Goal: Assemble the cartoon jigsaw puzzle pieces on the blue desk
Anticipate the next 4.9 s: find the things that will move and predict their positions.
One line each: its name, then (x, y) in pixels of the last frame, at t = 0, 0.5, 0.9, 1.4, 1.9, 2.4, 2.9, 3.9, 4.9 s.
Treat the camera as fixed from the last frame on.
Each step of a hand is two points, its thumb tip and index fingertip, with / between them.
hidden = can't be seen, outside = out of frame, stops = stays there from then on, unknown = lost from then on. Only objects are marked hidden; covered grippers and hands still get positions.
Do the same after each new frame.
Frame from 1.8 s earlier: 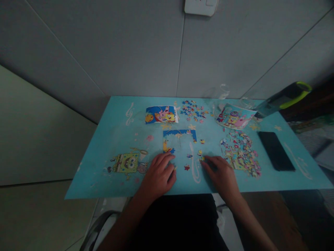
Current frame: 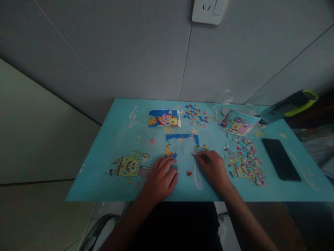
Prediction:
purple-blue puzzle piece: (194, 154) (197, 148) (197, 148) (197, 148) (196, 150) (192, 153) (190, 156) (189, 161) (189, 161)
yellow patterned puzzle piece: hidden hidden hidden hidden hidden hidden hidden (203, 160) (195, 162)
left hand: (176, 174)/(176, 176) (176, 174)/(176, 175) (176, 174)/(176, 175) (176, 174)/(176, 175) (176, 173)/(177, 174) (176, 174)/(177, 174) (175, 173)/(177, 174) (181, 181)/(186, 174) (185, 187)/(187, 178)
right hand: (198, 157)/(197, 156) (202, 152)/(200, 149) (200, 153)/(201, 151) (201, 153)/(201, 151) (200, 154)/(199, 153) (197, 155)/(196, 155) (194, 158)/(192, 157) (206, 166)/(201, 160) (212, 158)/(203, 148)

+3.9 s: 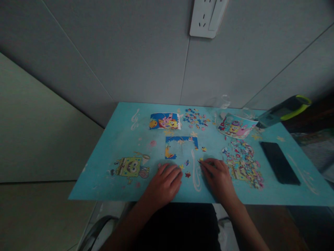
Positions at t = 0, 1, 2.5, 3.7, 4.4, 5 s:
yellow and dark puzzle piece: (204, 149) (204, 148) (201, 149) (202, 158) (202, 159) (198, 155)
yellow patterned puzzle piece: (201, 161) (194, 164) stops
left hand: (180, 182)/(185, 176) (184, 188)/(186, 179) (195, 168)/(197, 165) (186, 163)/(191, 159) (187, 168)/(191, 164) (186, 167)/(191, 163)
right hand: (205, 168)/(200, 162) (211, 160)/(202, 150) (205, 148)/(205, 144) (200, 171)/(197, 169) (206, 163)/(204, 158) (201, 158)/(201, 156)

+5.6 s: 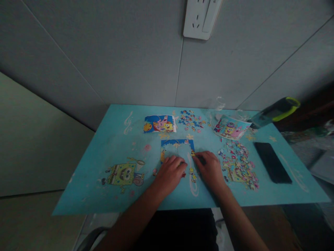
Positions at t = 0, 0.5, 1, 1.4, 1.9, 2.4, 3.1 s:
yellow and dark puzzle piece: (193, 153) (193, 153) (194, 161) (198, 170) stops
yellow patterned puzzle piece: (192, 171) (192, 171) (192, 171) (192, 171) (191, 171) (194, 163) (199, 159)
left hand: (182, 172)/(187, 167) (180, 165)/(185, 162) (177, 162)/(182, 159) (174, 160)/(179, 156) (176, 161)/(181, 158) stops
right hand: (195, 158)/(195, 156) (196, 157)/(195, 156) (197, 163)/(197, 162) (203, 171)/(202, 170) (193, 174)/(192, 170) (198, 164)/(194, 160) (202, 159)/(199, 156)

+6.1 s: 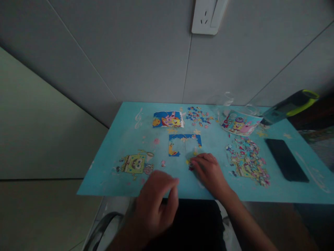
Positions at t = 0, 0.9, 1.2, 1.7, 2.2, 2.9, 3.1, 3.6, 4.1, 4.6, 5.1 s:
small yellow puzzle piece: (188, 162) hidden hidden hidden (183, 168) (189, 162) (189, 162) (191, 159) stops
left hand: (174, 187)/(178, 177) (184, 171)/(187, 168) (183, 171)/(187, 166) (182, 171)/(185, 165) (182, 171)/(185, 166) (187, 167)/(186, 163) (190, 166)/(188, 163) (189, 161)/(191, 159) (185, 161)/(187, 158) (187, 161)/(186, 162) (188, 162)/(188, 159)
right hand: (194, 163)/(190, 161) (197, 172)/(192, 168) (203, 167)/(199, 164) (197, 171)/(194, 167) (200, 168)/(197, 166) (199, 157)/(197, 151) stops

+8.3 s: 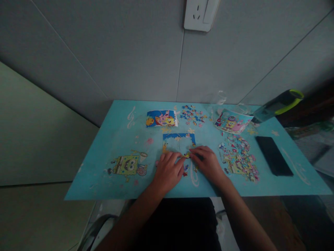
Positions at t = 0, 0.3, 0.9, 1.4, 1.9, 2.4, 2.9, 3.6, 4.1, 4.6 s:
right hand: (191, 155)/(188, 152) (191, 158)/(188, 152) (192, 158)/(189, 152) (192, 159)/(189, 155) (191, 159)/(188, 153) (191, 158)/(190, 153) (200, 166)/(199, 162) (193, 159)/(189, 157) (193, 158)/(190, 152) (191, 158)/(190, 155)

